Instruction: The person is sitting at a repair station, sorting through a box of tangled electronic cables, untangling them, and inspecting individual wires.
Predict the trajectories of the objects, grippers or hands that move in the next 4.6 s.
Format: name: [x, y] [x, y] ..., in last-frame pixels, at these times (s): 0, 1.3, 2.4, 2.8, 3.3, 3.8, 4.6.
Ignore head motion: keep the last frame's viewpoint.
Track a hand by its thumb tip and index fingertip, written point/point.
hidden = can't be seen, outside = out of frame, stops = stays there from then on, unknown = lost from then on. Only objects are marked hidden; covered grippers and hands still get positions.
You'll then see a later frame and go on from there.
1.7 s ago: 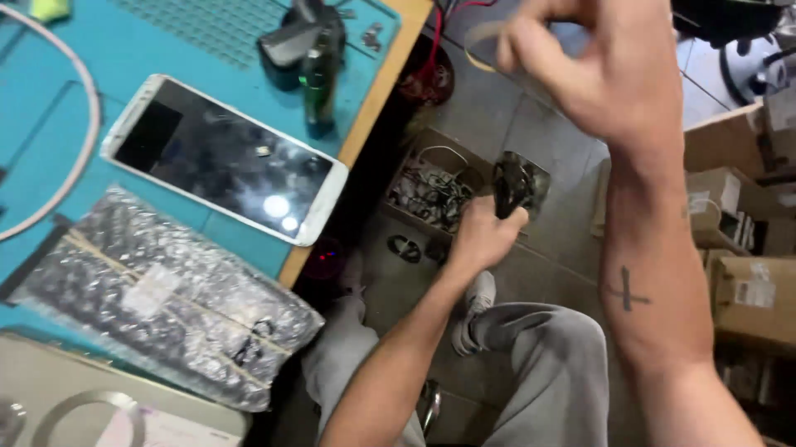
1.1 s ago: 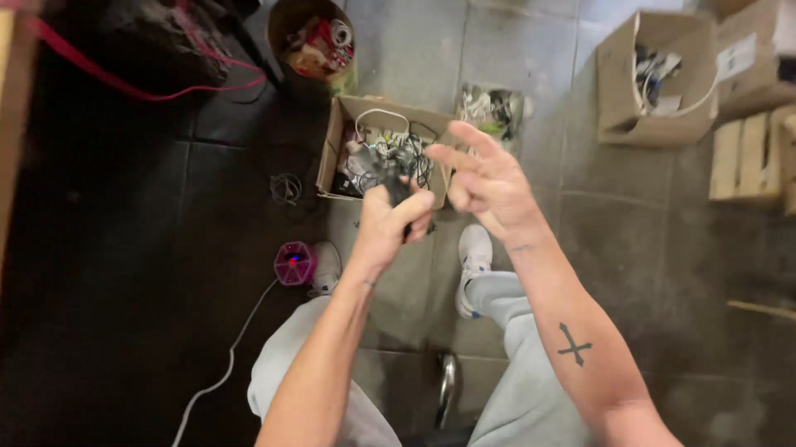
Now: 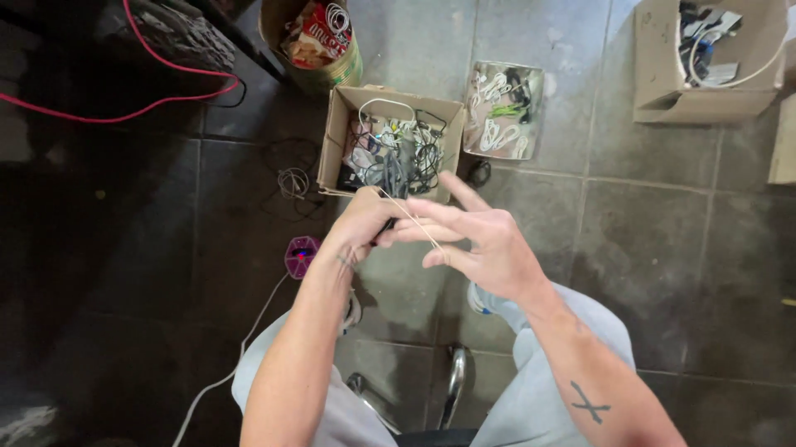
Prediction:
coiled black cable bundle: [393, 186] [430, 239] [429, 227] [412, 227] [396, 220] [421, 293] [425, 249]
tan rubber band: [410, 219] [432, 254] [425, 234] [414, 228] [384, 218] [412, 290] [427, 249]
left hand: [414, 210]/[407, 216] [410, 263]/[412, 257] [420, 226]/[420, 214] [408, 220]/[410, 217] [401, 235]/[394, 224] [418, 287]/[415, 277] [459, 298]/[462, 295]
right hand: [417, 263]/[407, 200] [419, 261]/[404, 199] [426, 221]/[416, 191] [420, 202]/[412, 177] [432, 202]/[433, 189] [449, 186]/[449, 172] [437, 185]/[437, 173]

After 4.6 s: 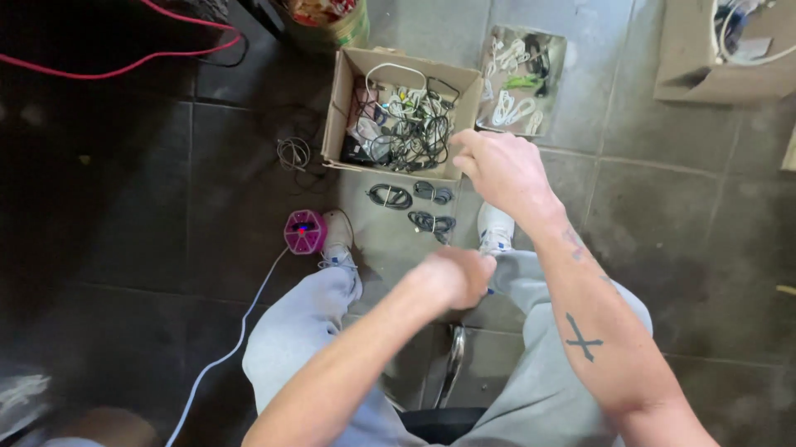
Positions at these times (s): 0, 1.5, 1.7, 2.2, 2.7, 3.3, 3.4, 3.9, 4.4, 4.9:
black USB cable: hidden [490, 102] [482, 77] [458, 120] [447, 139] [437, 158] [424, 173] [386, 205] [391, 154] [399, 150]
left hand: [471, 279]/[473, 275] [404, 172]/[398, 202] [399, 158]/[402, 187] [416, 163]/[426, 170] [368, 183]/[426, 161] [395, 182]/[395, 203] [405, 194]/[405, 203] [374, 203]/[376, 209] [379, 152]/[387, 141] [406, 155]/[407, 183]
right hand: [457, 159]/[456, 146] [561, 105]/[534, 116] [537, 100]/[518, 120] [486, 119]/[466, 128] [477, 134]/[468, 127] [468, 141]/[461, 151] [445, 169]/[442, 183] [399, 221]/[406, 225] [406, 171]/[401, 197] [401, 177]/[403, 210]

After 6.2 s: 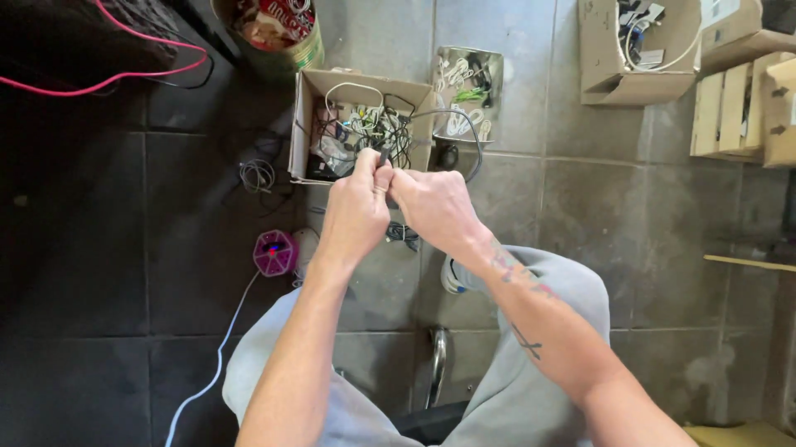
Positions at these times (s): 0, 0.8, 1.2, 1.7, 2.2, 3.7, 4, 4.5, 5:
black USB cable: [458, 115] [408, 158] [420, 154] [420, 154] [418, 151] [340, 156] [380, 222] [346, 247] [334, 241]
left hand: [381, 167]/[385, 173] [360, 170]/[369, 196] [374, 187]/[389, 203] [352, 179]/[369, 198] [356, 171]/[373, 195] [384, 206]/[386, 229] [410, 315]/[425, 330] [377, 248]/[378, 251] [415, 278]/[413, 283]
right hand: [394, 189]/[396, 191] [445, 142]/[461, 154] [454, 127]/[460, 153] [481, 115]/[480, 152] [473, 107]/[470, 140] [398, 214]/[388, 192] [436, 313]/[410, 317] [414, 254]/[396, 233] [447, 252]/[444, 269]

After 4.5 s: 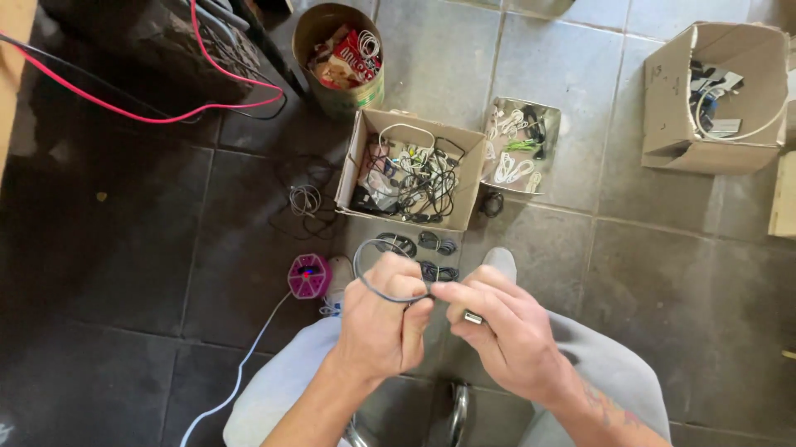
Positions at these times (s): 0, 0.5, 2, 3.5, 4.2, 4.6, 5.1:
black USB cable: [388, 296] [374, 283] [297, 307] [294, 313] [333, 273] [352, 273] [402, 275]
left hand: [422, 304]/[420, 304] [453, 336]/[451, 341] [308, 279]/[309, 268] [308, 274]/[308, 266] [278, 291]/[278, 275] [304, 283]/[313, 296] [208, 366]/[202, 364]
right hand: [457, 313]/[441, 287] [494, 316]/[487, 332] [327, 268]/[323, 270] [330, 266]/[327, 268] [342, 256]/[347, 252] [350, 299]/[304, 251] [416, 286]/[395, 289]

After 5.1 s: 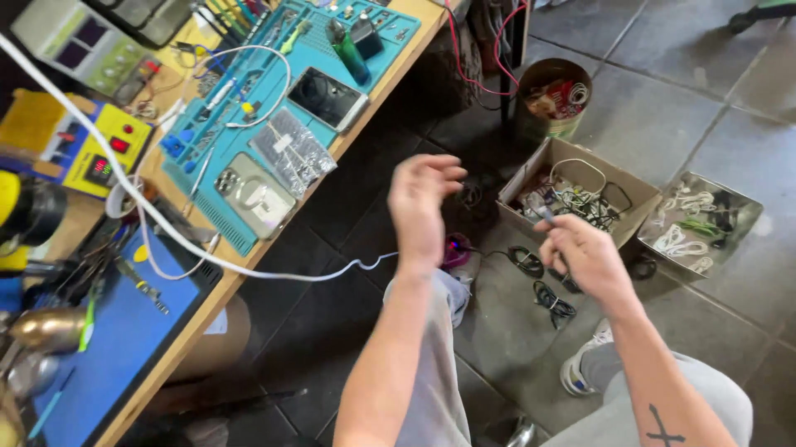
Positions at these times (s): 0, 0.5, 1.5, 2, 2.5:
smartphone in clear case: [255, 195] [241, 180] [217, 180] [495, 171] [515, 171]
left hand: [443, 176]/[447, 167] [267, 176]/[219, 198] [227, 186]/[224, 200] [489, 173]/[490, 175] [509, 174]/[507, 176]
right hand: [555, 233]/[537, 230] [538, 238]/[538, 251] [548, 219]/[546, 208] [541, 227]/[540, 226] [540, 216]/[541, 214]

